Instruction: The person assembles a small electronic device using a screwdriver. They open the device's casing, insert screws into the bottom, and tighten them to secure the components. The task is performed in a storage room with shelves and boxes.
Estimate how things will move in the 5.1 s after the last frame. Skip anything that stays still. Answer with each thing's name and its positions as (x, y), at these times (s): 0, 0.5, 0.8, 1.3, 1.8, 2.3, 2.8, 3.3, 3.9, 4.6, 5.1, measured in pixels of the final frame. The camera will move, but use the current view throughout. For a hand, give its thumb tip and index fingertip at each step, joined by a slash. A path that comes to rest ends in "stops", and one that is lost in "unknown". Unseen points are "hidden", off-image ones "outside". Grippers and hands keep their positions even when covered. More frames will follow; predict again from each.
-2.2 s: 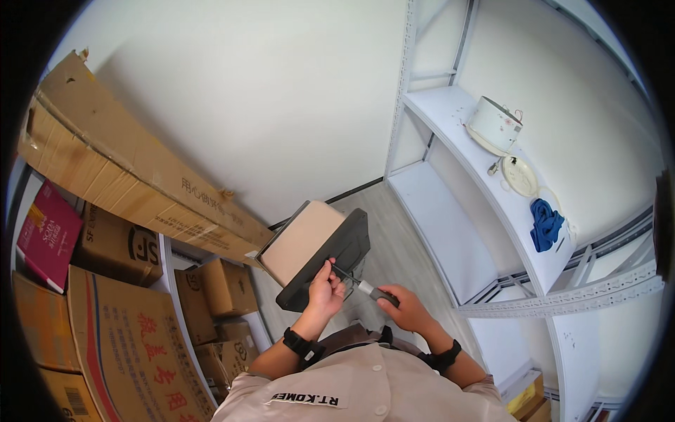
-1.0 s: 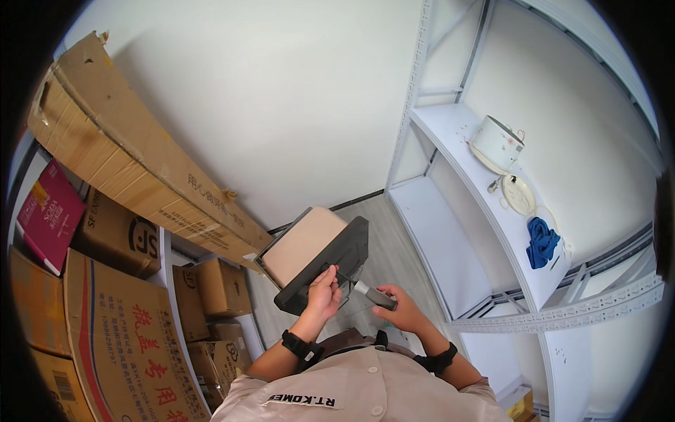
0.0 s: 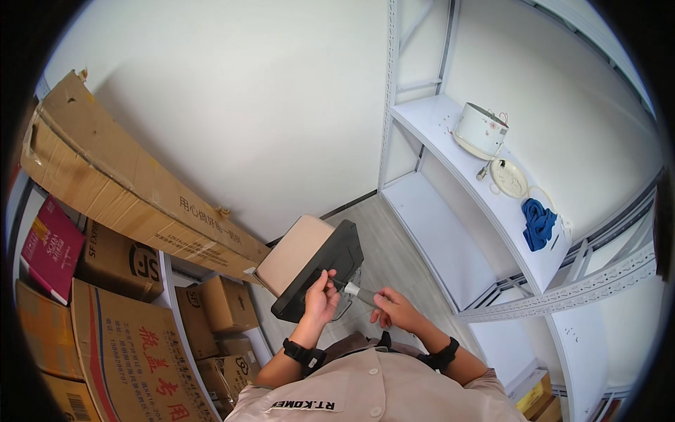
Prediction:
grey-handled screwdriver: (360, 293) (358, 294) (359, 291) (358, 293) (358, 297) (357, 295) (358, 293) (378, 294) (404, 283) (454, 261) (462, 258)
left hand: (324, 270)/(332, 273) (327, 271)/(335, 276) (330, 274)/(337, 277) (353, 287)/(352, 295) (351, 285)/(357, 290) (331, 275)/(343, 276) (317, 270)/(329, 266) (333, 279)/(340, 271) (358, 275)/(366, 272) (406, 253)/(412, 254) (412, 251)/(418, 253)
right hand: (375, 299)/(372, 302) (372, 303)/(371, 298) (369, 303)/(375, 288) (369, 296)/(370, 291) (368, 298)/(369, 294) (371, 296)/(368, 295) (373, 299)/(371, 294) (395, 300)/(391, 295) (424, 290)/(419, 284) (473, 264)/(466, 259) (480, 259)/(473, 255)

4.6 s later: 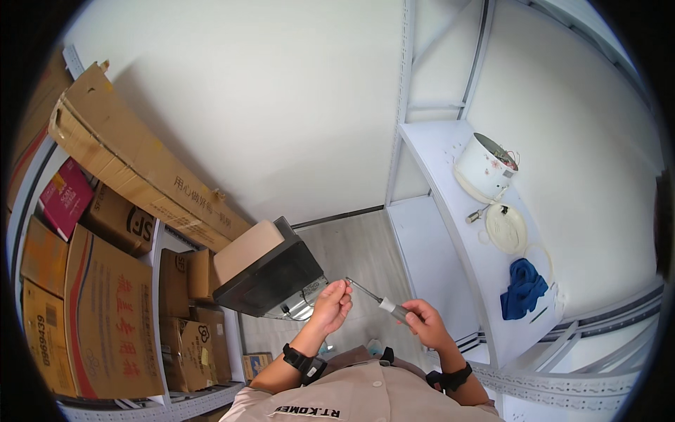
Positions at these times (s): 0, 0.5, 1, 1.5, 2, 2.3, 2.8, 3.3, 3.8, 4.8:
grey-handled screwdriver: (388, 306) (400, 305) (402, 306) (398, 306) (396, 301) (389, 300) (355, 291) (338, 274) (334, 270) (326, 276)
left hand: (340, 282)/(346, 285) (347, 281)/(353, 285) (351, 282)/(355, 288) (350, 282)/(352, 288) (346, 277)/(351, 281) (340, 274)/(345, 277) (313, 266)/(320, 264) (303, 250)/(310, 250) (301, 248)/(308, 248) (305, 248)/(312, 252)
right hand: (407, 316)/(403, 309) (420, 314)/(416, 306) (420, 313)/(416, 307) (418, 313)/(414, 307) (413, 315)/(412, 302) (408, 307)/(403, 301) (371, 303)/(369, 295) (350, 286)/(351, 276) (347, 281)/(347, 273) (340, 289)/(339, 279)

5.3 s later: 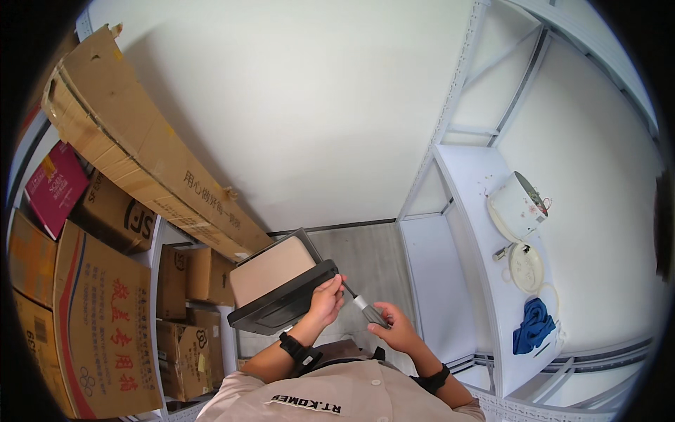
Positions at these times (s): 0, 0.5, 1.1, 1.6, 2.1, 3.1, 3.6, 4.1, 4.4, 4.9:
grey-handled screwdriver: (362, 304) (361, 303) (358, 304) (358, 305) (365, 314) (439, 362) (464, 378) (457, 384) (456, 391) (455, 394)
left hand: (337, 276)/(344, 279) (338, 277)/(345, 279) (335, 277)/(342, 277) (331, 281)/(337, 281) (331, 281)/(338, 281) (402, 349)/(407, 340) (439, 375)/(448, 370) (414, 371)/(419, 377) (412, 374)/(416, 380) (420, 380)/(424, 374)
right hand: (372, 324)/(375, 305) (373, 317)/(372, 306) (365, 317)/(365, 308) (365, 315)/(362, 309) (370, 328)/(369, 319) (442, 378)/(442, 362) (456, 395)/(463, 379) (451, 401)/(456, 384) (451, 406)/(454, 391) (452, 409)/(455, 393)

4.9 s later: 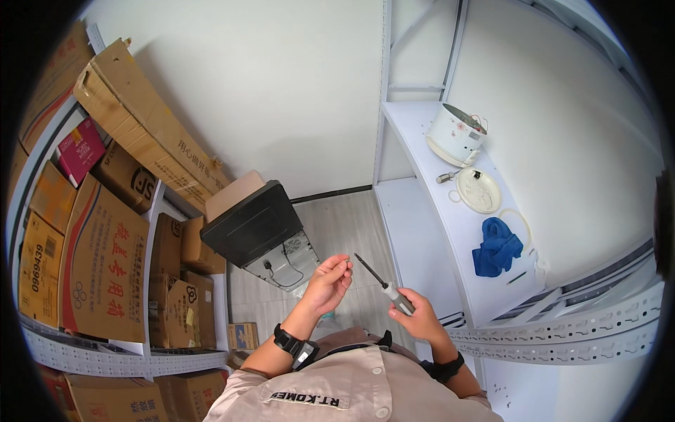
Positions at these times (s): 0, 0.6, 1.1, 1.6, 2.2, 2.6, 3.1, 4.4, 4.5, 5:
grey-handled screwdriver: (392, 293) (389, 299) (389, 301) (375, 299) (337, 269) (324, 250) (320, 247) (315, 245) stops
left hand: (341, 261)/(346, 257) (341, 265)/(345, 266) (341, 275)/(343, 275) (329, 268)/(333, 274) (302, 244)/(306, 247) (299, 224)/(301, 227) stops
right hand: (392, 312)/(394, 293) (393, 320)/(390, 302) (399, 315)/(397, 300) (386, 311)/(383, 297) (347, 281)/(346, 271) (332, 256)/(330, 252) (327, 252)/(325, 251) (323, 247)/(320, 247) stops

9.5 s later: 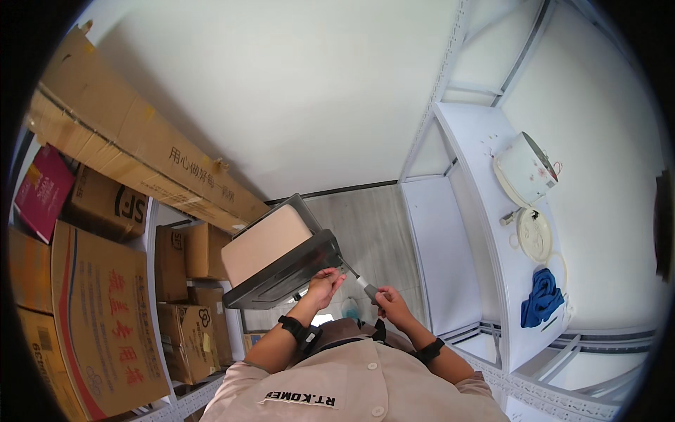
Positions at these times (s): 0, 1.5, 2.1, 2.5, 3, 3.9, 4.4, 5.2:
grey-handled screwdriver: (365, 284) (398, 350) (387, 363) (352, 370) (305, 353) (291, 336) (289, 335) (285, 333)
left hand: (336, 271)/(336, 269) (349, 333)/(346, 327) (334, 345)/(331, 338) (305, 342)/(303, 337) (273, 323)/(273, 319) (266, 305)/(264, 306) (265, 305)/(262, 307) (235, 305)/(221, 289)
right hand: (378, 294)/(377, 291) (417, 361)/(414, 353) (405, 377)/(406, 365) (374, 383)/(368, 371) (320, 369)/(318, 356) (300, 351)/(301, 339) (298, 351)/(299, 339) (297, 343)/(296, 339)

